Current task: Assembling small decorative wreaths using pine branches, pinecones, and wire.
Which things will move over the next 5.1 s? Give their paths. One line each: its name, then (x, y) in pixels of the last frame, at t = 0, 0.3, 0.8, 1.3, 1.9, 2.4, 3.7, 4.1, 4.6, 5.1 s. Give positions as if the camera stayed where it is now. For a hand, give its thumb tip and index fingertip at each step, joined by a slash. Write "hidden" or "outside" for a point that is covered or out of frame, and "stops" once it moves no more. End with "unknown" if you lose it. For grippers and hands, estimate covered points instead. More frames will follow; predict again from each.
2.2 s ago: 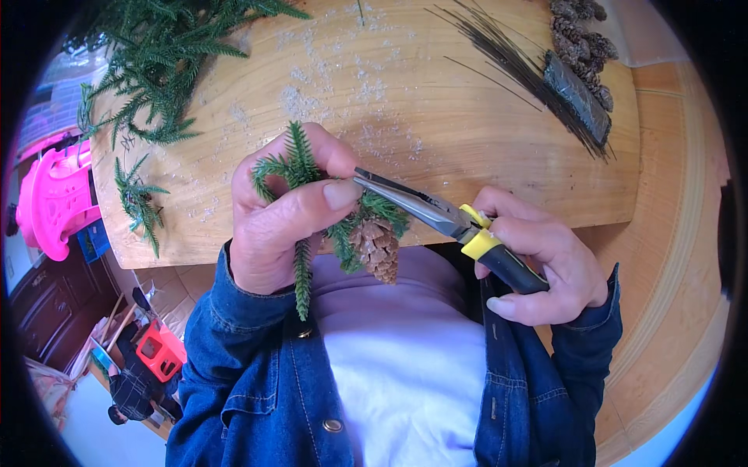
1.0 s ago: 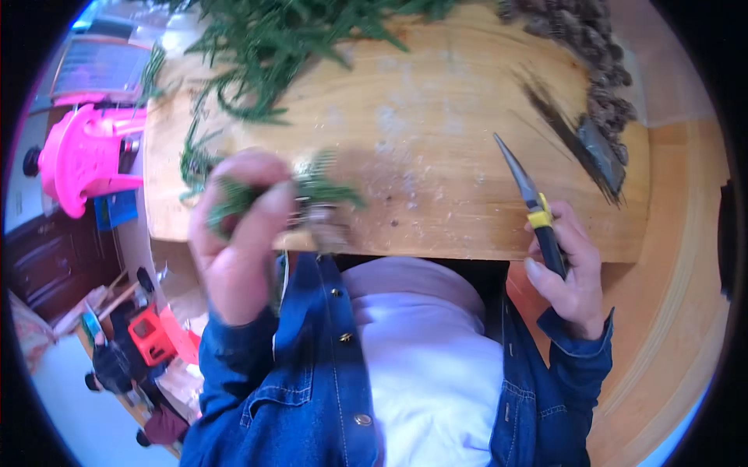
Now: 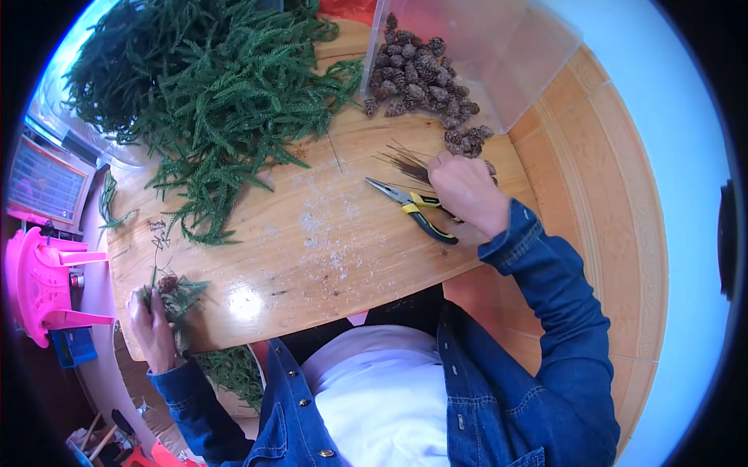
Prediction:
small pine wreath with pinecone: (173, 301) (155, 332) stops
thin brown wire: hidden hidden hidden (420, 148) (430, 149) (484, 148) (375, 246) (357, 242) (348, 245) (357, 245)
small brown pinecone: hidden hidden hidden hidden hidden hidden (362, 238) (345, 251) (350, 253) (360, 251)
left hand: (153, 295)/(152, 294) (127, 329)/(127, 323) (334, 200)/(330, 193) (403, 135)/(387, 148) (424, 138)/(409, 159) (452, 136)/(454, 127) (350, 251)/(354, 229) (344, 270)/(332, 238) (331, 268)/(334, 245) (345, 250)/(352, 237)
right hand: (442, 177)/(441, 173) (446, 178)/(444, 176) (437, 175)/(443, 172) (442, 177)/(449, 174) (439, 177)/(452, 176) (484, 157)/(484, 159) (392, 259)/(398, 253) (373, 259)/(378, 253) (370, 257)/(364, 236) (376, 259)/(371, 240)

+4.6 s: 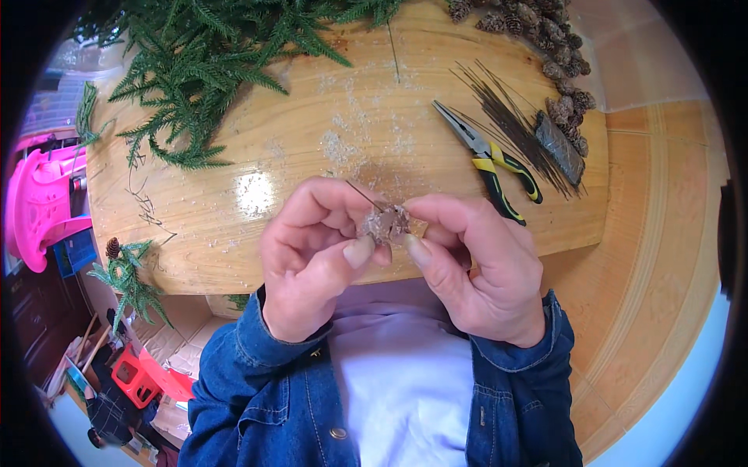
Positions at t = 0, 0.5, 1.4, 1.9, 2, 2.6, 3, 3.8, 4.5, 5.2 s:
thin brown wire: (388, 210) (401, 212) (423, 253) (447, 241) (448, 243) (445, 258) (445, 272) (453, 303) (450, 264) (450, 287)
small brown pinecone: (387, 224) (404, 225) (416, 253) (446, 246) (447, 250) (443, 270) (441, 287) (440, 299) (433, 295) (423, 291)
left hand: (353, 244)/(365, 198) (381, 219)/(395, 195) (409, 221)/(434, 230) (460, 262)/(454, 224) (464, 278)/(460, 233) (441, 290)/(441, 249) (432, 294)/(444, 266) (430, 306)/(446, 283) (433, 305)/(439, 275) (429, 305)/(437, 285)
right hand: (416, 238)/(417, 207) (423, 240)/(426, 215) (460, 284)/(454, 269) (483, 290)/(476, 273) (486, 292)/(479, 274) (490, 301)/(480, 285) (488, 315)/(481, 303) (449, 275)/(455, 276) (447, 259)/(457, 266) (454, 271)/(462, 273)

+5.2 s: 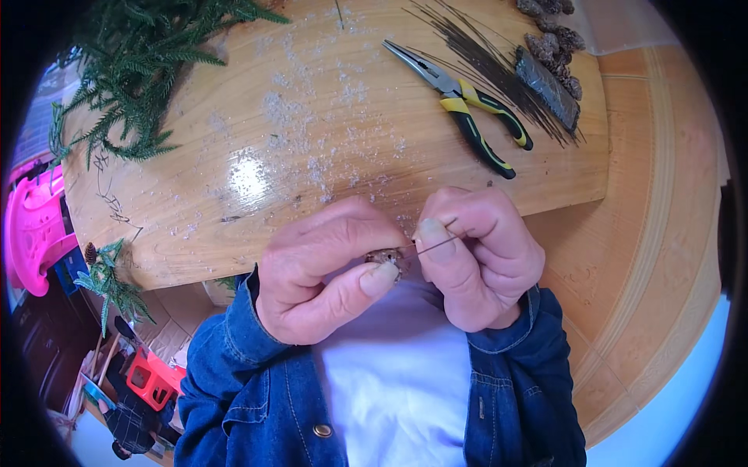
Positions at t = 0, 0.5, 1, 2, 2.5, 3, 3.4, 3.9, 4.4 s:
thin brown wire: (417, 253) (402, 267) (407, 260) (409, 229) (390, 226) (381, 231) (385, 224) (390, 215) (395, 205)
small brown pinecone: (385, 260) (390, 254) (396, 252) (388, 243) (365, 232) (366, 226) (370, 225) (369, 240) (371, 230)
left hand: (392, 278)/(403, 252) (387, 268)/(399, 221) (388, 274)/(400, 234) (387, 246)/(397, 229) (376, 252)/(387, 231) (370, 237)/(390, 218) (367, 241)/(387, 220) (372, 256)/(383, 238) (381, 243)/(382, 204)
right hand: (420, 233)/(430, 236) (401, 238)/(432, 246) unknown

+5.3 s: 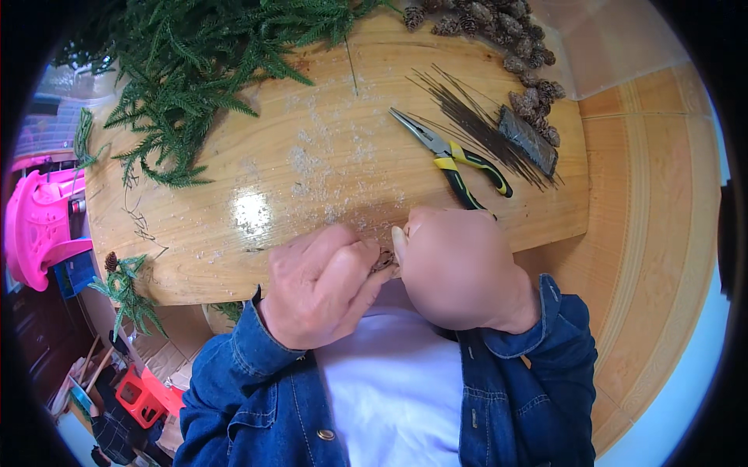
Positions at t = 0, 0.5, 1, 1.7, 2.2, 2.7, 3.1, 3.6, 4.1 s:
thin brown wire: hidden hidden hidden (382, 197) (402, 153) (383, 146) (399, 157) (363, 173) (359, 204)
small brown pinecone: (383, 260) (368, 235) (363, 219) (386, 212) (395, 192) (375, 176) (392, 182) (363, 194) (385, 228)
green pine branch ring: hidden hidden hidden (140, 118) (256, 198) (299, 183) (297, 184) (301, 208) (300, 207)
green pine branch ring: hidden hidden hidden (199, 188) (237, 213) (188, 217) stops
left hand: (380, 271)/(369, 255) (360, 249)/(350, 208) (155, 159)/(136, 131) (100, 138)/(109, 132) (201, 147)/(219, 126) (231, 191)/(253, 134) (246, 185)/(259, 135) (256, 200)/(280, 162) (272, 203)/(289, 190)
right hand: (397, 246)/(423, 254) (367, 252)/(366, 211) (361, 232)/(346, 200) (374, 227)/(365, 189) (378, 215)/(370, 167) (359, 195)/(357, 160) (377, 203)/(372, 153) (349, 213)/(353, 176) (366, 233)/(380, 186)

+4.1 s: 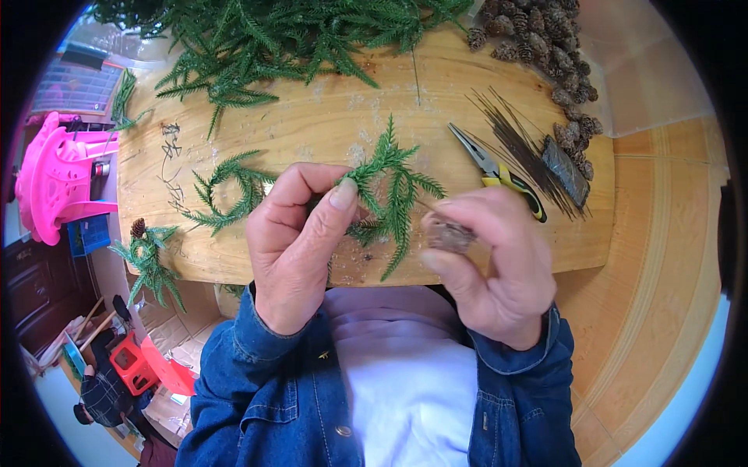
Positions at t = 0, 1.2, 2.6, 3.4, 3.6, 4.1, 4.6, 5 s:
thin brown wire: (428, 207) hidden (399, 219) hidden hidden hidden hidden hidden
small brown pinecone: (448, 232) (405, 233) (403, 255) (384, 281) (388, 279) (383, 287) (378, 295) (375, 291)
green pine branch ring: (368, 201) (377, 222) (386, 245) (387, 257) (388, 257) (384, 258) (379, 273) (377, 271)
left hand: (344, 192)/(357, 183) (370, 225)/(373, 217) (396, 241)/(394, 227) (399, 253)/(400, 251) (403, 253)/(406, 247) (395, 258)/(399, 249) (390, 271)/(395, 264) (391, 274)/(396, 263)
right hand: (428, 234)/(450, 193) (394, 255)/(412, 184) (427, 217)/(431, 193) (413, 249)/(423, 238) (414, 257)/(420, 240) (421, 249)/(432, 236) (415, 274)/(420, 260) (410, 270)/(413, 254)

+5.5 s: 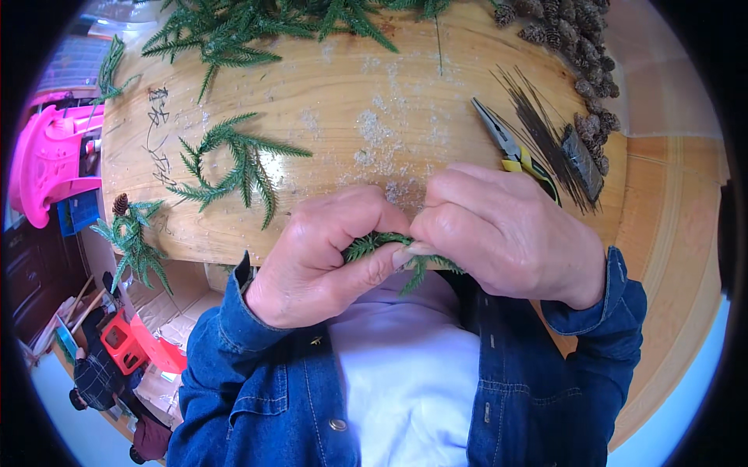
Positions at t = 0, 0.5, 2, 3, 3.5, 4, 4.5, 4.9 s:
yellow and black needle-nose pliers: (517, 160) (517, 160) (517, 160) (517, 160) (513, 158) (515, 171) (518, 246) (479, 239)
thin brown wire: hidden hidden hidden hidden (422, 202) (407, 186) (381, 170) (385, 176)
small brown pinecone: hidden hidden hidden hidden (406, 250) (389, 244) (371, 232) (375, 235)
green pine branch ring: (395, 250) (404, 212) (401, 264) (414, 238) (399, 227) (381, 223) (363, 211) (365, 216)
left hand: (406, 260)/(404, 244) (402, 228)/(406, 208) (412, 268)/(426, 255) (417, 250)/(433, 233) (408, 228)/(414, 199) (393, 206)/(394, 185) (372, 184)/(376, 173) (372, 189)/(376, 177)
right hand: (426, 252)/(440, 234) (449, 227)/(467, 221) (470, 255)/(484, 242) (467, 247)/(482, 242) (525, 213)/(545, 187) (526, 218)/(535, 193) (520, 279)/(520, 248) (489, 298)/(485, 265)

